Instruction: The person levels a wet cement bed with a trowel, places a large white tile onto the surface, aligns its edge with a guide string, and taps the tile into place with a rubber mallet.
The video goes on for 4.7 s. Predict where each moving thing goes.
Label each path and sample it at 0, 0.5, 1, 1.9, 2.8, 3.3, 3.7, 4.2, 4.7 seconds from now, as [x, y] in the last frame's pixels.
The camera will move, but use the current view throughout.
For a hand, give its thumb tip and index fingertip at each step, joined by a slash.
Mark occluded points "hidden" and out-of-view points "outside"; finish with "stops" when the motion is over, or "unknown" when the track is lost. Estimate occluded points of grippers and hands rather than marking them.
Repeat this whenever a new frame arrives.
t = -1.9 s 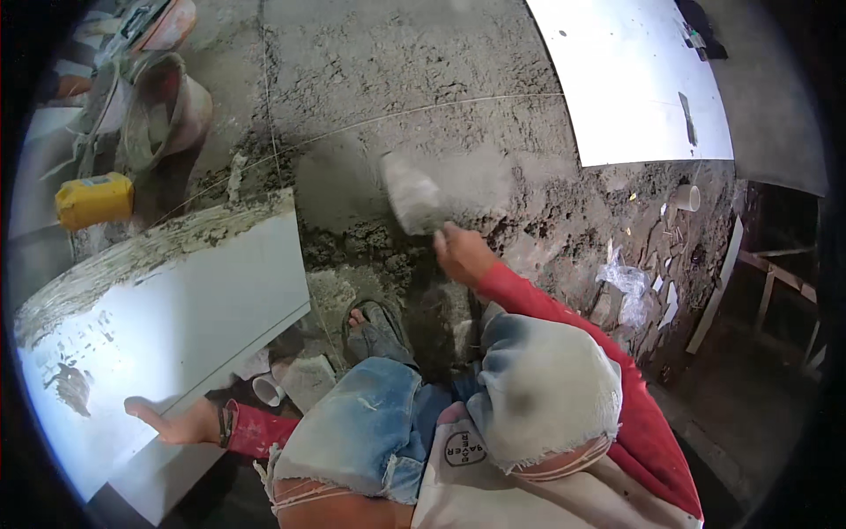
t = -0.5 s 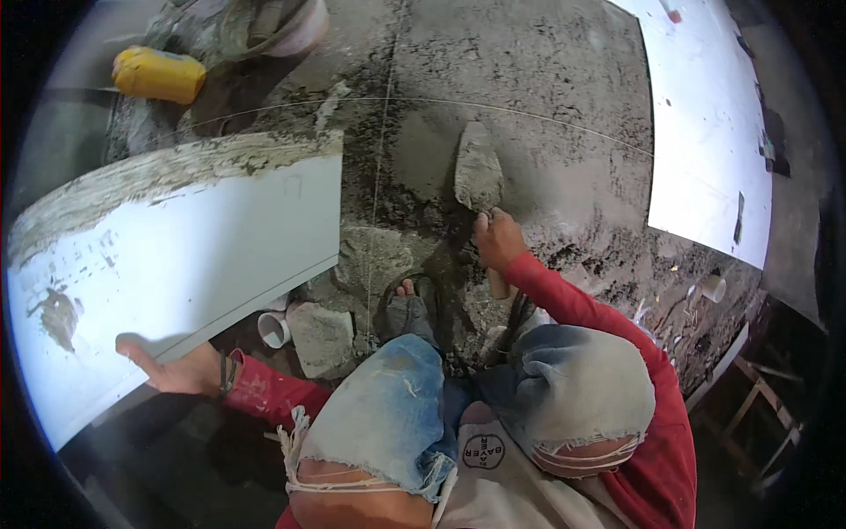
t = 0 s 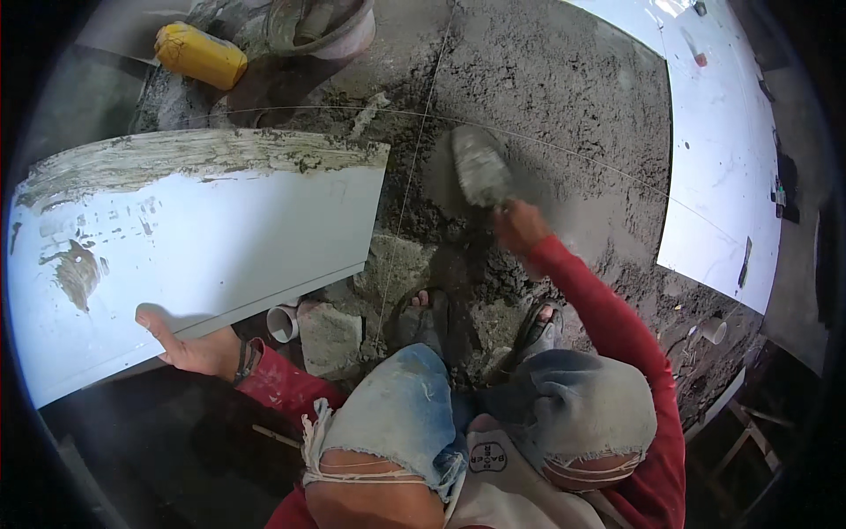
metal trowel with wooden handle: [484, 173] [529, 162] [643, 199] [522, 135] [646, 217] [589, 102] [655, 116] [517, 59] [505, 17]
cut white tile with mortar-smeared edge: [198, 245] [201, 247] [209, 239] [199, 247] [207, 230] [205, 220] [209, 238] [212, 220] [187, 259]
left hand: [181, 300]/[143, 308] [172, 303]/[140, 308] [173, 304]/[138, 312] [169, 308]/[142, 307] [177, 293]/[136, 299] [149, 302]/[132, 289] [140, 317]/[122, 308] [179, 291]/[133, 295] [139, 341]/[131, 330]
right hand: [492, 213]/[501, 214] [542, 196]/[550, 200] [617, 208]/[613, 221] [537, 172]/[541, 172] [651, 255]/[647, 254] [610, 130]/[616, 142] [656, 133]/[654, 144] [518, 95]/[524, 94] [524, 38]/[526, 36]

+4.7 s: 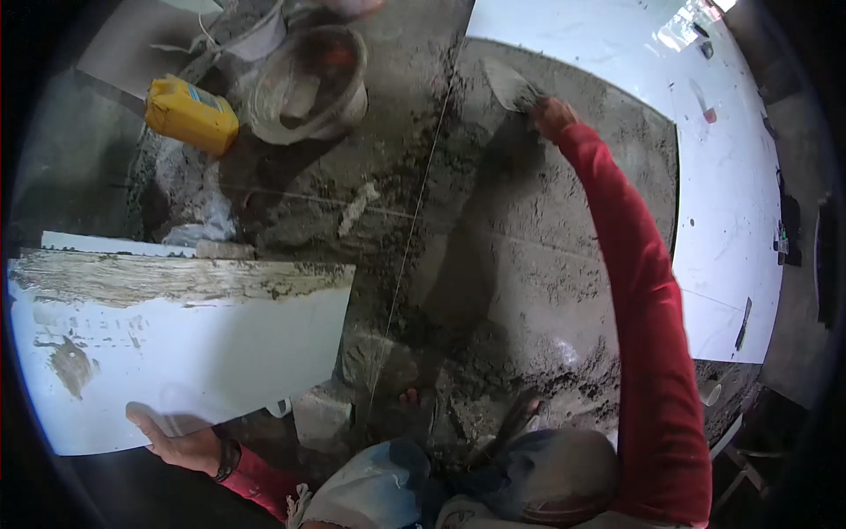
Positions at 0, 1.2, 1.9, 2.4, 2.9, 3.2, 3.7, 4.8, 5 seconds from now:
metal trowel with wooden handle: [513, 90] [507, 142] [687, 348] hidden [691, 280] [569, 335] hidden hidden hidden
cut white tile with mortar-smeared edge: [182, 344] hidden hidden hidden hidden [137, 68] [753, 233] [739, 194] [742, 199]
left hand: [141, 420]/[130, 402] [216, 414]/[188, 325] [34, 256]/[71, 149] [201, 116]/[208, 78] [79, 232]/[100, 157] unknown
right hand: [531, 116]/[534, 112] [561, 302]/[531, 324] [646, 414]/[674, 367] [739, 492]/[752, 454] [624, 408]/[634, 368] [564, 398]/[572, 384] [669, 408]/[663, 382] [753, 230]/[741, 225] unknown

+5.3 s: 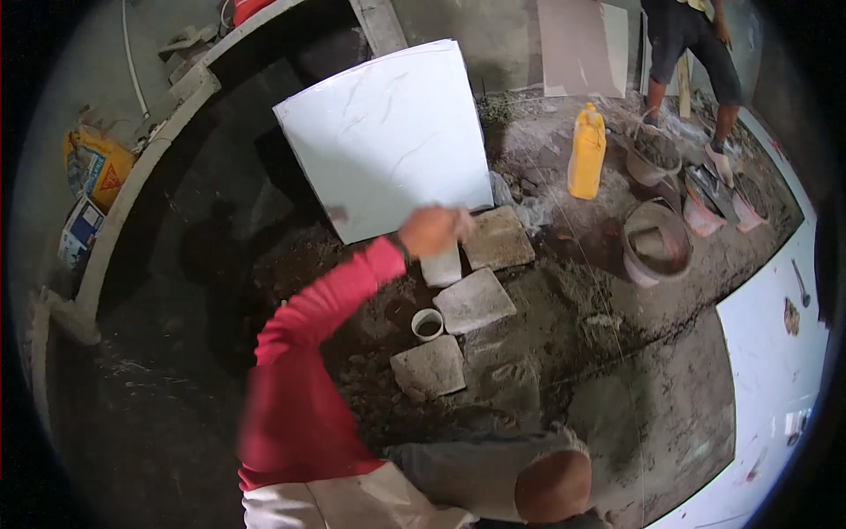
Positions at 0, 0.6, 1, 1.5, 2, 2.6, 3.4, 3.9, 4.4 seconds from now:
clear plastic film: hidden hidden hidden hidden [375, 124] [395, 215] [314, 270] [335, 317] [344, 331]
left hand: [456, 226]/[460, 225] [364, 85]/[357, 64] [348, 65]/[346, 55] [346, 69]/[341, 69] [352, 76]/[348, 74] [377, 247]/[372, 242] [323, 259]/[335, 247] [345, 285]/[352, 279] [346, 236]/[347, 224]
right hand: [620, 505]/[634, 484] outside outside outside outside [630, 528]/[642, 519] [631, 517]/[647, 499] [642, 524]/[637, 520] [649, 503]/[639, 507]

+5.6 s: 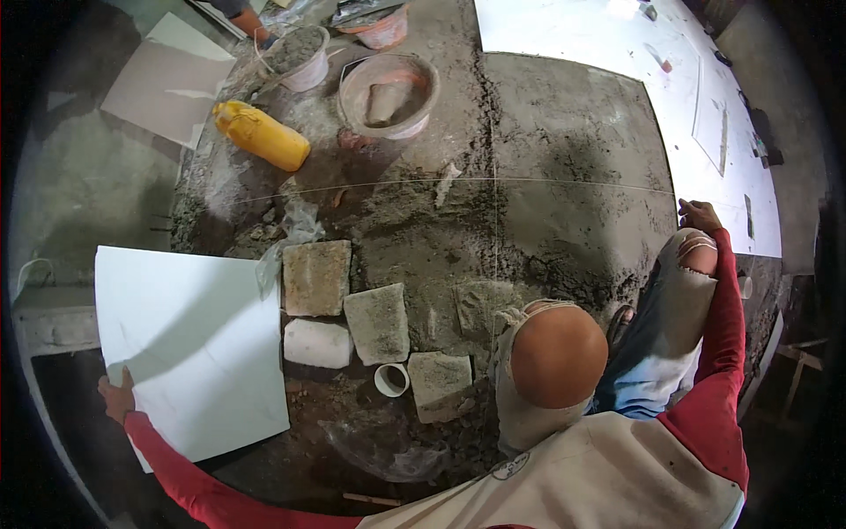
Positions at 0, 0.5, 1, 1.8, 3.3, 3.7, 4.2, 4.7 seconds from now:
large square white marble-look tile: [196, 350] [178, 363] [254, 450] [294, 446] [232, 302] [231, 328] [364, 489] [452, 383]
left hand: [115, 373]/[97, 380] [136, 411]/[129, 423] [305, 460]/[296, 472] [358, 496]/[338, 497] [144, 375]/[93, 373] [160, 380]/[109, 400] outside outside
right hand: [677, 199]/[677, 213] [627, 146]/[634, 151] [289, 329]/[256, 334] [340, 283]/[318, 296] [232, 68]/[193, 40] [292, 61]/[262, 13] [611, 266]/[602, 214] [620, 257]/[653, 210]

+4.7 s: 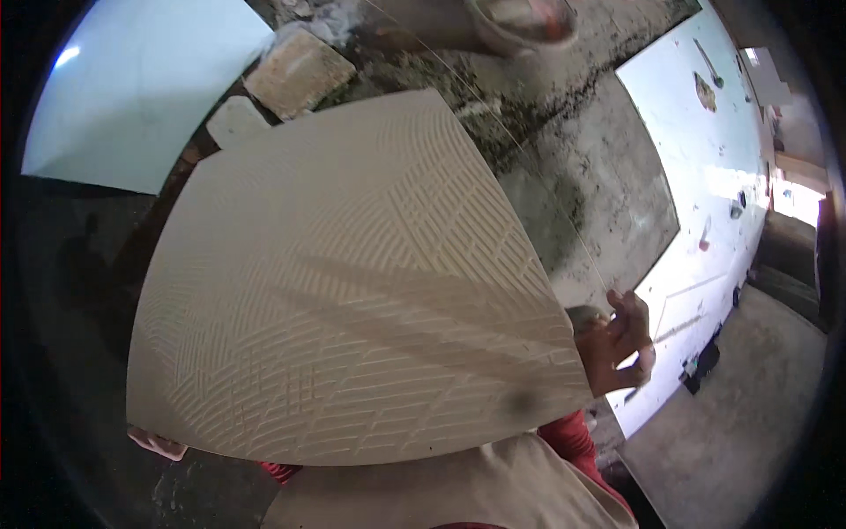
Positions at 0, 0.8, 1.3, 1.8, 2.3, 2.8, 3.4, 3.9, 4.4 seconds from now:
large square white marble-look tile: [357, 291] [349, 299] [325, 287] [319, 289] [373, 223] outside outside outside [718, 305]
left hand: [170, 440]/[136, 423] [172, 456]/[138, 439] [188, 471]/[151, 456] [196, 470]/[159, 459] [95, 349]/[48, 337] unknown
right hand: [576, 323]/[637, 323] [564, 312]/[627, 328] [567, 305]/[601, 307] [569, 306]/[585, 311] [533, 207]/[600, 157] [346, 91]/[333, 105] [368, 77]/[347, 90] outside unknown

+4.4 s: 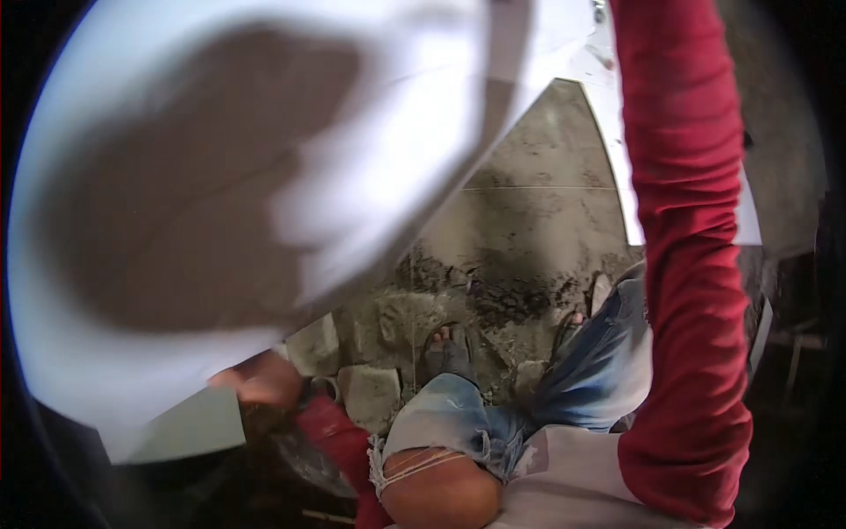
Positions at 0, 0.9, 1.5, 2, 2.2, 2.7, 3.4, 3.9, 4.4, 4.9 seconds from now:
large square white marble-look tile: [245, 179] [705, 220] [690, 256] [626, 148] [559, 122] [516, 106] [511, 118] [514, 127] [510, 131] [503, 142]
left hand: [220, 375]/[206, 345] [413, 280]/[414, 268] [562, 198]/[531, 193] [452, 115]/[447, 138] [355, 70]/[344, 47] [386, 63]/[363, 72] [387, 62]/[370, 72] [391, 72]/[380, 84] [403, 81]/[390, 105] [402, 103]/[396, 131]

